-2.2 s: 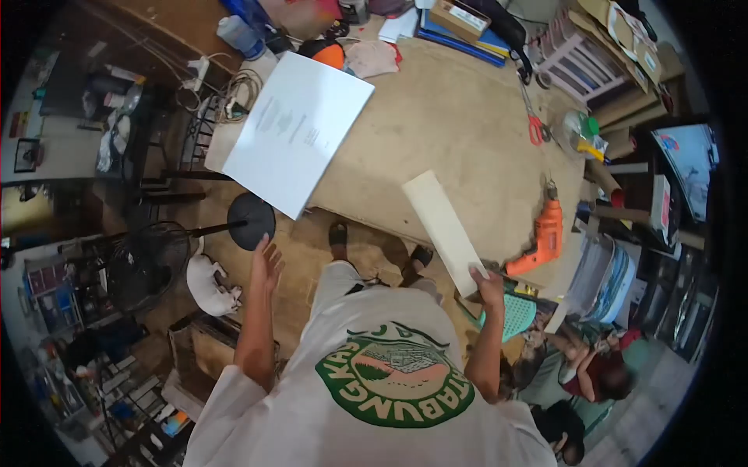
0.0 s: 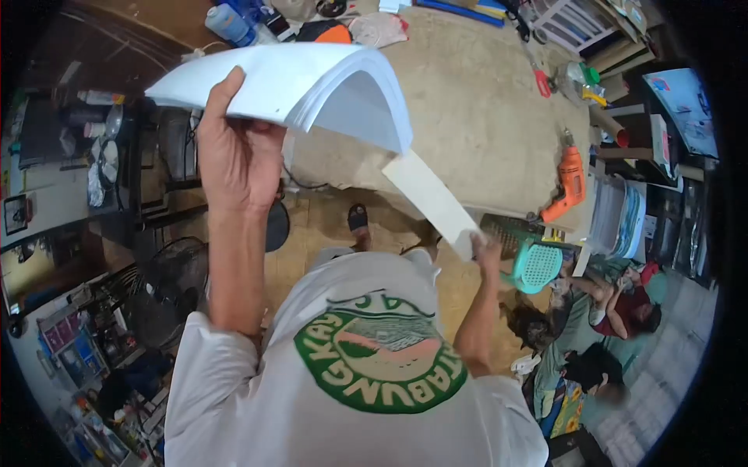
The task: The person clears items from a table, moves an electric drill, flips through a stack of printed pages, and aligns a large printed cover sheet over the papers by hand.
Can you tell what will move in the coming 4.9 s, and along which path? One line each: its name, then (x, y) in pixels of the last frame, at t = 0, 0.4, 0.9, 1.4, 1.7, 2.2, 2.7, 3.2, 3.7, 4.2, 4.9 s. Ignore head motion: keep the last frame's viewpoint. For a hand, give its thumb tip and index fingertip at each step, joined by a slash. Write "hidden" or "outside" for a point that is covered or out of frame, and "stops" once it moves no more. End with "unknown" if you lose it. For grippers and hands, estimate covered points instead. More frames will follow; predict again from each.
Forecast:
stack of white printed pages: (298, 84) (356, 56) (387, 161) (405, 124) (402, 125) (404, 119) (397, 121) stops
long beige cardboard strip: (432, 203) (514, 139) (507, 115) stops
orange corded electric drill: (570, 175) (570, 175) (570, 175) (570, 175) (570, 175) (576, 184) (593, 195) (607, 190) (553, 141) (544, 177) (549, 147)
left hand: (234, 74)/(246, 65) (333, 27)/(343, 27) (339, 182)/(344, 161) (329, 165)/(333, 154) (352, 168)/(345, 167) (387, 182)/(367, 168) (546, 215)/(537, 194) (590, 255)/(588, 206) (517, 207)/(522, 157) (505, 222)/(522, 188) (234, 86)/(223, 86)
right hand: (477, 233)/(479, 234) (527, 187)/(520, 188) (504, 177)/(469, 158) (516, 128)/(494, 113) (493, 142)/(484, 144) (562, 194)/(574, 196) (580, 201)/(575, 199) (601, 278)/(601, 250) (481, 273)/(485, 255) (542, 202)/(534, 189) (525, 150)/(533, 150)

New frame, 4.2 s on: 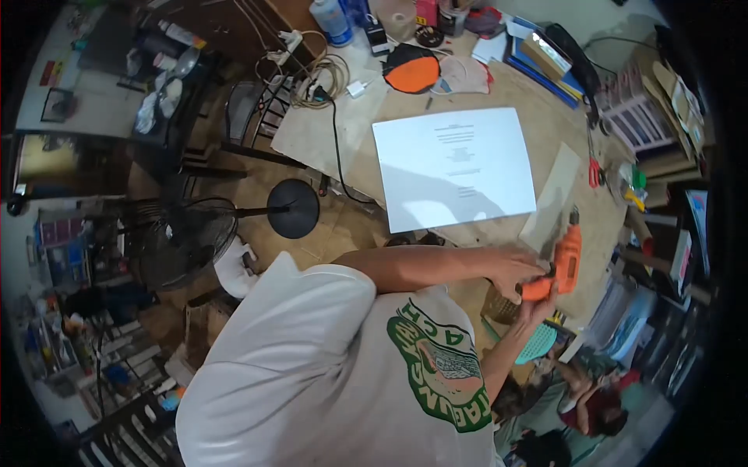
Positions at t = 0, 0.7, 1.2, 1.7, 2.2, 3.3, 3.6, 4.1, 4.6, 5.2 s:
orange corded electric drill: (566, 263) (582, 239) (578, 245) stops
orange and black fabric mask: (411, 69) (411, 69) (411, 69) (411, 69) (411, 69) (411, 69) (411, 69) (393, 67) (407, 137) (396, 142)
white charger with cable: (356, 88) (356, 88) (356, 88) (356, 88) (352, 89) (307, 96) (308, 98) (300, 90) (309, 101) (340, 73)
coiled beige extension cord: (321, 82) (321, 82) (316, 72) (311, 77) (311, 78) (310, 68) (315, 73) (317, 64) stops
left hand: (518, 291)/(543, 267) (319, 78)/(308, 73) (304, 83)/(307, 85) (294, 83)/(298, 93) (284, 84)/(302, 93) (291, 81)/(303, 90) (294, 81)/(306, 95) (330, 80)/(325, 76) (401, 64)/(403, 58) (322, 24)/(319, 20)
right hand: (556, 284)/(553, 270) (558, 232)/(564, 234) (317, 110)/(322, 102) (347, 122)/(353, 116) (364, 97)/(357, 80) (320, 103)/(316, 88) (373, 84)/(380, 76) (386, 79)/(397, 76) (410, 144)/(415, 148) (400, 147)/(406, 158)

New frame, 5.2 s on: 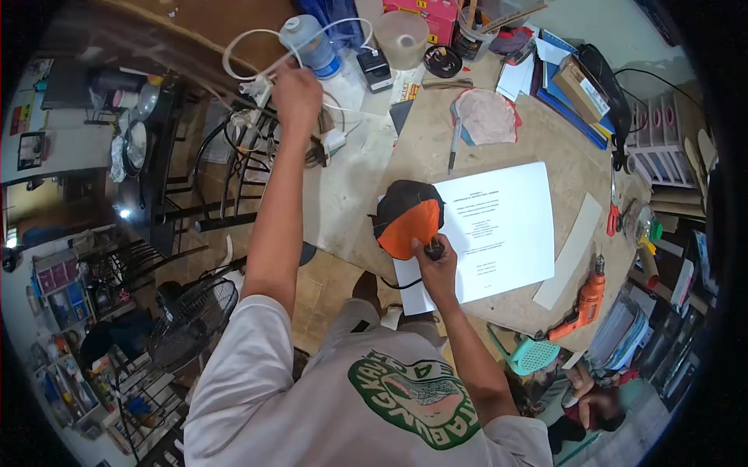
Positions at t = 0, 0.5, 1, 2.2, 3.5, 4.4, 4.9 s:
orange corded electric drill: (590, 299) (590, 299) (590, 299) (584, 291) (565, 415) (612, 404) (646, 388)
orange and black fabric mask: (408, 219) (400, 226) (390, 135) stops
white charger with cable: (333, 140) (350, 134) (321, 109) hidden hidden hidden hidden
left hand: (299, 67)/(294, 58) (333, 121)/(329, 112) (320, 137)/(320, 125) (567, 327)/(572, 292) (542, 448)/(549, 428) (601, 424)/(600, 415) (628, 418)/(634, 401)
right hand: (416, 239)/(423, 248) (402, 244)/(410, 248) (411, 179)/(411, 177) (522, 380)/(526, 373) (512, 458)/(521, 453) (578, 440)/(591, 434) (574, 418)/(570, 413)

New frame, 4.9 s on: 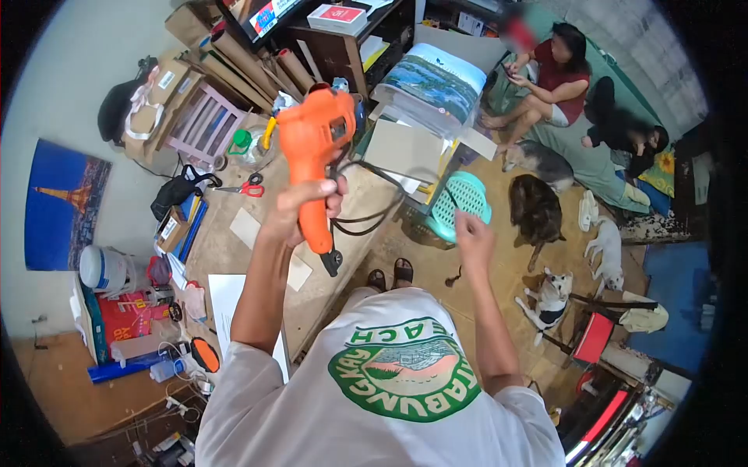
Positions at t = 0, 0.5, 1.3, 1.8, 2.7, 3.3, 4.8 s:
orange corded electric drill: (316, 138) (336, 169) (309, 135) (395, 76) (566, 96) (543, 17) (439, 4)
left hand: (330, 184)/(340, 156) (362, 185)/(376, 177) (318, 165)/(337, 149) (403, 101)/(395, 85) (564, 143)/(545, 118) (506, 50)/(479, 54) (437, 12)/(427, 5)
right hand: (458, 214)/(458, 218) (433, 273)/(429, 264) (389, 235)/(390, 244) (534, 240)/(526, 247) (562, 122)/(553, 118) (545, 34)/(536, 33) (441, 15)/(437, 17)

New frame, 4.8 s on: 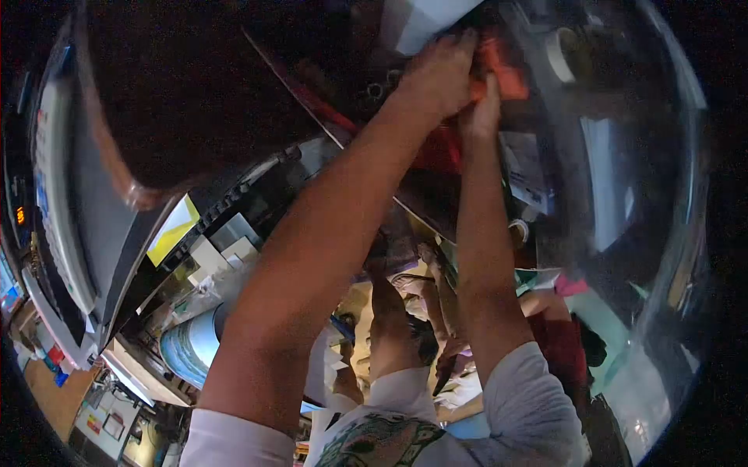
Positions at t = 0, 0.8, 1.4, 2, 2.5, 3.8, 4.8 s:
mint green plastic stool: (285, 367) (285, 367) (285, 367) (285, 368) (289, 361) (246, 372) (236, 360)
left hand: (469, 83)/(460, 34) (356, 371)/(356, 339) (244, 439)/(240, 432) outside/(331, 466) (281, 460)/(282, 454) (272, 451)/(273, 448) (232, 438)/(223, 432)
right hand: (488, 70)/(473, 64) (476, 59)/(474, 53) (402, 385)/(404, 378) (284, 390)/(287, 383) (286, 383)/(291, 376) (246, 385)/(235, 382) (253, 383)/(253, 371)

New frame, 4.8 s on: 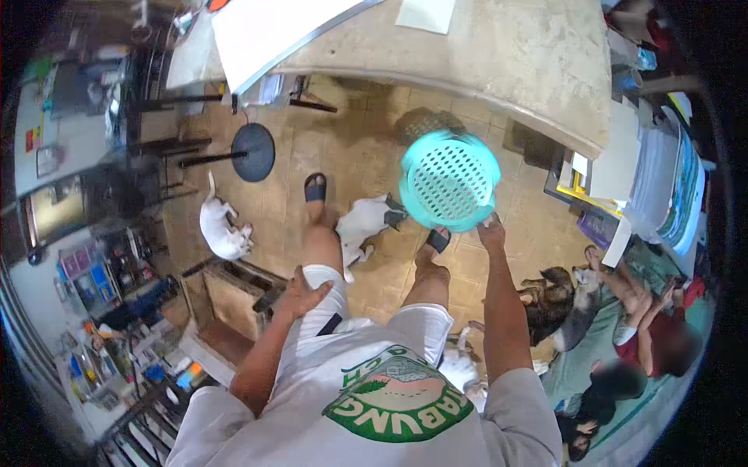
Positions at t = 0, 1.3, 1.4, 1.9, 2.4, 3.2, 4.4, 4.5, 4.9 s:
mint green plastic stool: (450, 181) (379, 148) (381, 145) (394, 132) (404, 120) (353, 189) (355, 213) (360, 215) (352, 214)
left hand: (331, 287)/(297, 266) (360, 121)/(360, 115) (369, 117)/(370, 109) (382, 96)/(384, 84) (389, 111)/(394, 95) (371, 221)/(376, 219) (359, 221)/(373, 222) (363, 224)/(377, 227) (353, 225)/(364, 226)
right hand: (476, 224)/(491, 209) (420, 147)/(436, 131) (423, 150)/(435, 137) (433, 109)/(441, 96) (413, 53)/(418, 40) outside outside (409, 1)/outside (387, 8)/(407, 1)

